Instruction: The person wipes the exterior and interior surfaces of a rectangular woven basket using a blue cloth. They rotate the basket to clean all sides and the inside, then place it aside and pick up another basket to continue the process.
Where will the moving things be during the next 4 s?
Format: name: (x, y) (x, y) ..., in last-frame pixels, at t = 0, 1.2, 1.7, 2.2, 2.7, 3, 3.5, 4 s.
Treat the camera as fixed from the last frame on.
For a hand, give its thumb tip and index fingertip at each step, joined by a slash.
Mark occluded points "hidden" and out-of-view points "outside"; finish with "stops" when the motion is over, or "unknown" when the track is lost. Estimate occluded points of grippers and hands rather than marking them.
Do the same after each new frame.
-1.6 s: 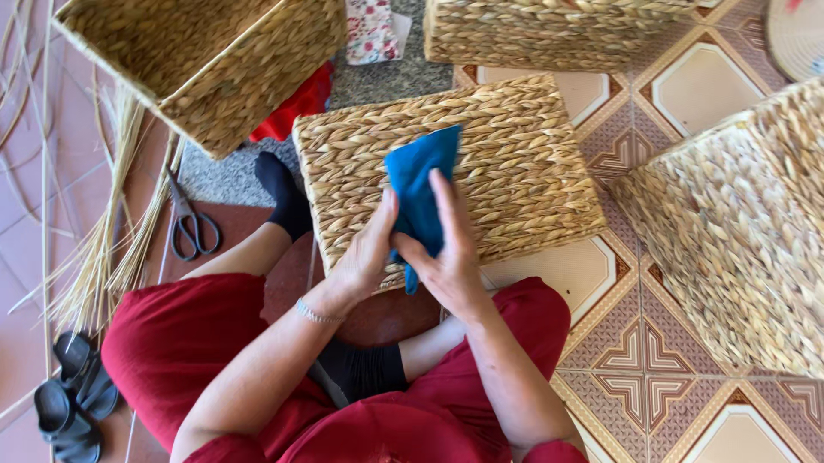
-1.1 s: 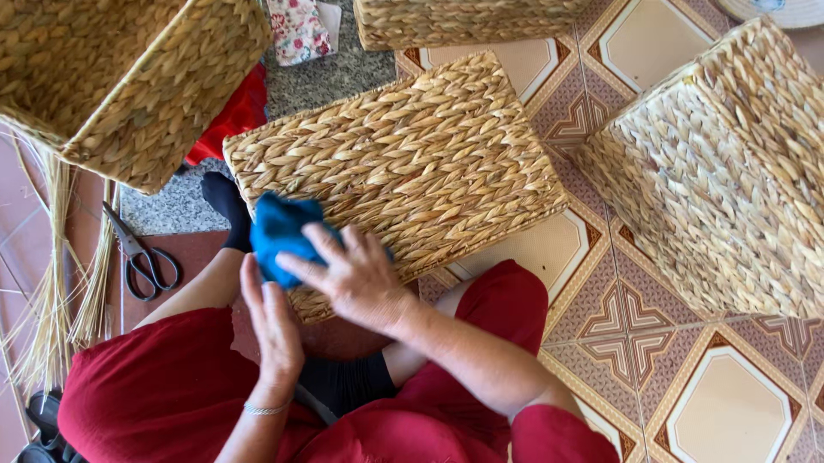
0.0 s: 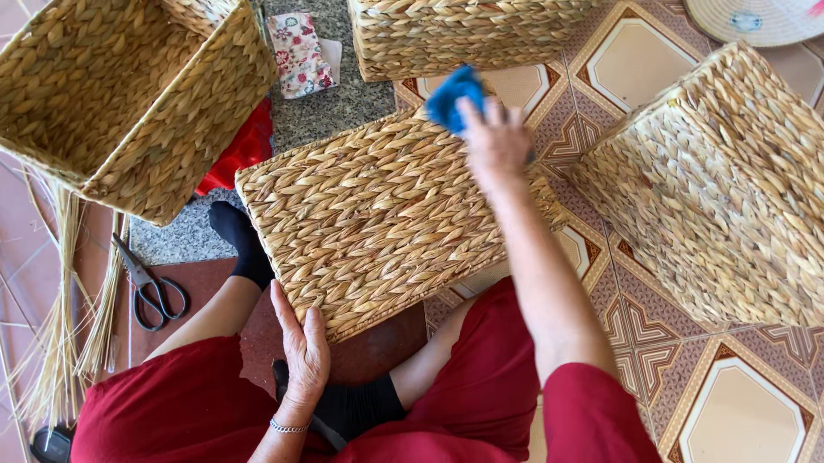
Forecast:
blue cloth: (456, 100) (574, 207) (626, 209) (543, 251) (560, 104) (590, 77) (531, 46) (400, 234)
rectangular woven basket: (393, 216) (407, 206) (465, 163) (558, 204) (561, 217) (520, 190) (497, 190) (493, 161)
left hand: (312, 312)/(272, 285) (307, 294)/(275, 268) (290, 248)/(296, 229) (369, 234)/(369, 181) (475, 259)/(426, 170) (425, 200)/(389, 142) (379, 178)/(373, 139) (332, 152)/(335, 116)
right hand: (459, 132)/(456, 107) (575, 209)/(585, 188) (624, 227)/(630, 196) (537, 307)/(569, 266) (568, 154)/(575, 125) (570, 132)/(581, 95) (541, 102)/(553, 61) (426, 291)/(427, 262)

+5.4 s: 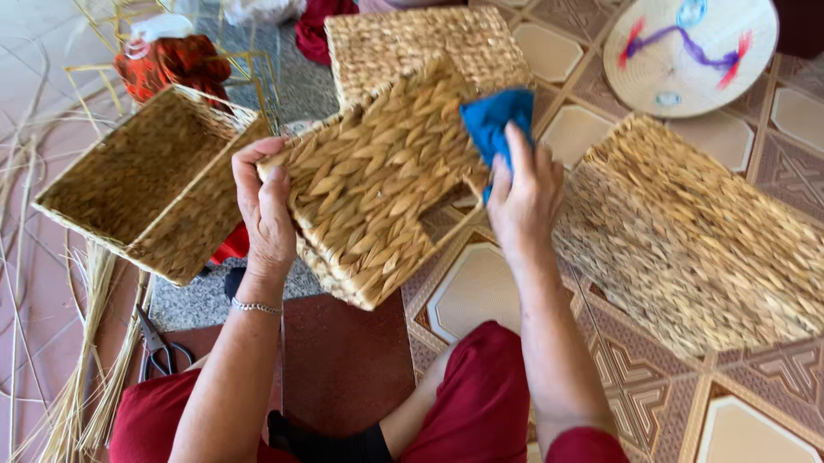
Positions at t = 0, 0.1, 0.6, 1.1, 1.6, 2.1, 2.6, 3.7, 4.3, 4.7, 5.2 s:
blue cloth: (497, 126) (455, 159) (430, 96) (306, 198) (496, 94) (473, 190) (500, 155) (453, 164) (442, 224) (512, 212) (499, 195)
rectangular woven basket: (376, 183) (388, 188) (373, 190) (388, 154) (372, 155) (363, 154) (354, 148) (351, 159) (350, 164) (364, 206) (381, 234)
left hand: (283, 170)/(279, 148) (288, 174)/(284, 149) (305, 176)/(296, 146) (274, 148)/(273, 129) (260, 144)/(259, 122) (239, 128)/(244, 110) (228, 125)/(234, 104) (231, 139)/(230, 120) (231, 133)/(236, 115) (213, 172)/(233, 158) (287, 266)/(294, 201)
right hand: (491, 164)/(502, 129) (445, 200)/(453, 167) (449, 128)/(448, 105) (343, 244)/(326, 221) (502, 103)/(508, 76) (475, 168)/(480, 155) (498, 163)/(525, 139) (439, 167)/(459, 142) (433, 217)/(443, 206) (500, 218)/(516, 198) (504, 211)/(509, 195)

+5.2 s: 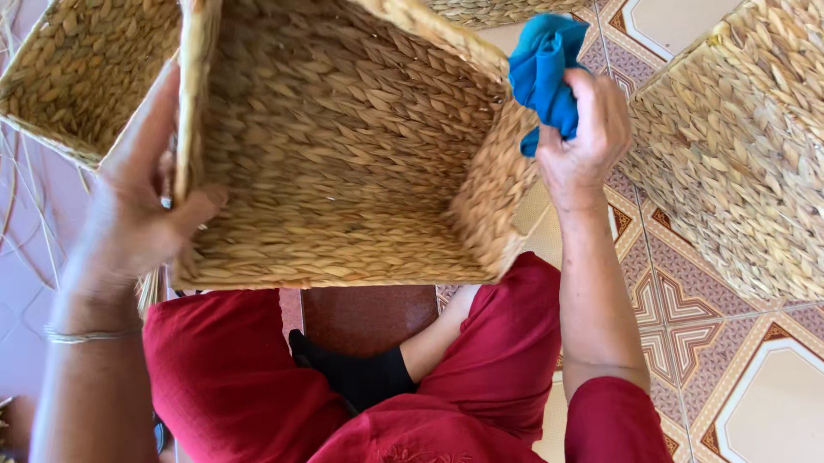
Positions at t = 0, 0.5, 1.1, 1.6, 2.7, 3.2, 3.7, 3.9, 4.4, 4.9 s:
blue cloth: (546, 75) (565, 79) (529, 206) (267, 303) (355, 233) (316, 236) (447, 204) (434, 210) (322, 259) (405, 226)
rectangular woven basket: (354, 144) (349, 177) (337, 179) (350, 175) (360, 177) (358, 167) (357, 173) (351, 172) (363, 184) (346, 182)
left hand: (214, 197)/(199, 94) (225, 249)/(221, 196) (231, 276)/(232, 249) (233, 266)/(213, 237) (245, 274)/(228, 242) (241, 277)/(224, 244) (240, 273)/(226, 241) (243, 277)/(222, 245) (250, 275)/(232, 246) (246, 275)/(230, 243)
right hand: (550, 101)/(562, 76) (565, 108)/(594, 57) (520, 242)/(537, 210) (297, 320)/(271, 292) (383, 258)/(360, 235) (335, 267)/(326, 255) (445, 231)/(444, 213) (437, 258)/(434, 232) (343, 295)/(329, 271) (394, 264)/(398, 256)

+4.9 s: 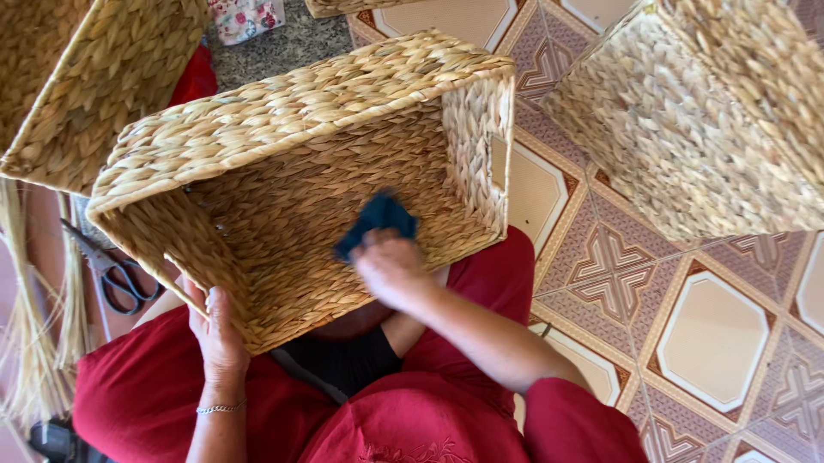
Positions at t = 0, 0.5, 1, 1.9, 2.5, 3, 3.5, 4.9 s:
blue cloth: (377, 225) (344, 233) (406, 183) (365, 189) (420, 160) (301, 194) (381, 152) (315, 251)
rectangular woven basket: (315, 186) (325, 184) (352, 194) (342, 183) (350, 156) (352, 166) (357, 158) (349, 164)
left hand: (221, 293)/(197, 261) (210, 291)/(185, 260) (250, 270)/(238, 252) (344, 203)/(377, 176) (410, 171)/(430, 160) (284, 206)/(304, 188) (385, 161)/(389, 147) (321, 262)/(341, 250)
right hand: (371, 264)/(373, 255) (368, 270)/(354, 254) (407, 193)/(407, 169) (505, 157)/(509, 149) stops

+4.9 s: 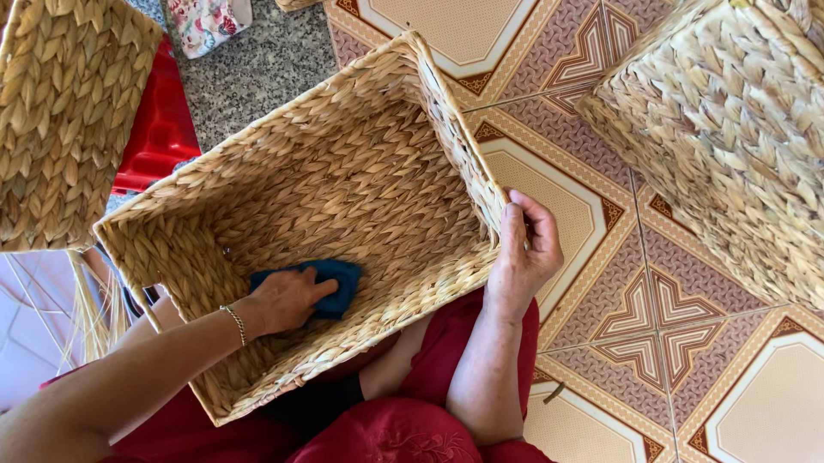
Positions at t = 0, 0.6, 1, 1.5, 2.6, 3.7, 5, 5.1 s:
blue cloth: (315, 286) (381, 255) (294, 229) (382, 159) (395, 157) (323, 296) stops
rectangular woven basket: (309, 231) (320, 232) (323, 234) (327, 231) (321, 231) (311, 226) (319, 227) (320, 230)
left hand: (319, 301)/(341, 286) (378, 262)/(396, 250) (295, 244)/(279, 217) (370, 185)/(388, 157) (413, 180)/(418, 165) (397, 188)/(415, 160) (402, 198)/(408, 163) (373, 227)/(374, 189)

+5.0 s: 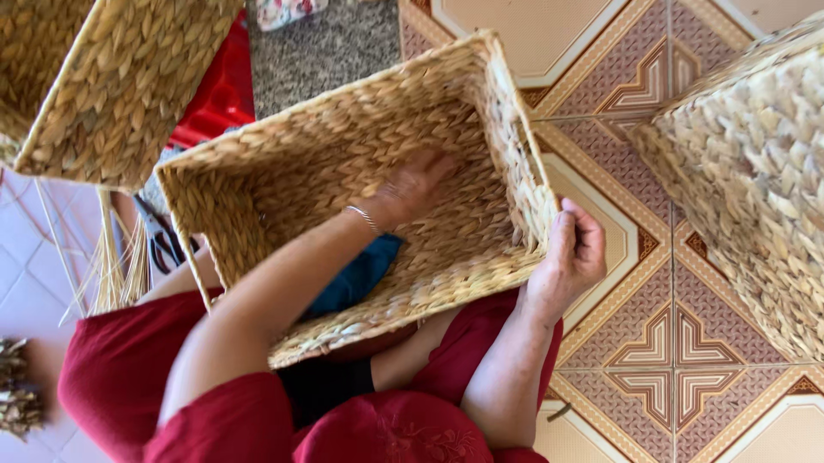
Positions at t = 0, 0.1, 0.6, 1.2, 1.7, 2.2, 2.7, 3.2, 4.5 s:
blue cloth: (354, 274) (354, 274) (385, 247) (459, 207) (401, 159) (314, 209) (432, 166) (290, 214) (321, 273)
rectangular woven basket: (360, 206) (361, 209) (363, 210) (357, 211) (348, 215) (370, 206) (387, 201) (368, 203) (315, 177)
left hand: (439, 192)/(451, 158) (406, 215)/(414, 178) (382, 232)/(396, 188) (472, 228)/(484, 206) (404, 161)/(419, 148) (310, 228)/(318, 199) (432, 199)/(461, 179) (301, 246)/(318, 214) (310, 272)/(335, 276)
right hand: (567, 220)/(569, 208) (569, 219)/(570, 208) (571, 217)/(572, 205) (569, 216)/(567, 206) (567, 218)/(566, 206) (570, 217)/(570, 205) (575, 215)/(573, 205) (566, 213)/(564, 203) (568, 212)/(589, 194)

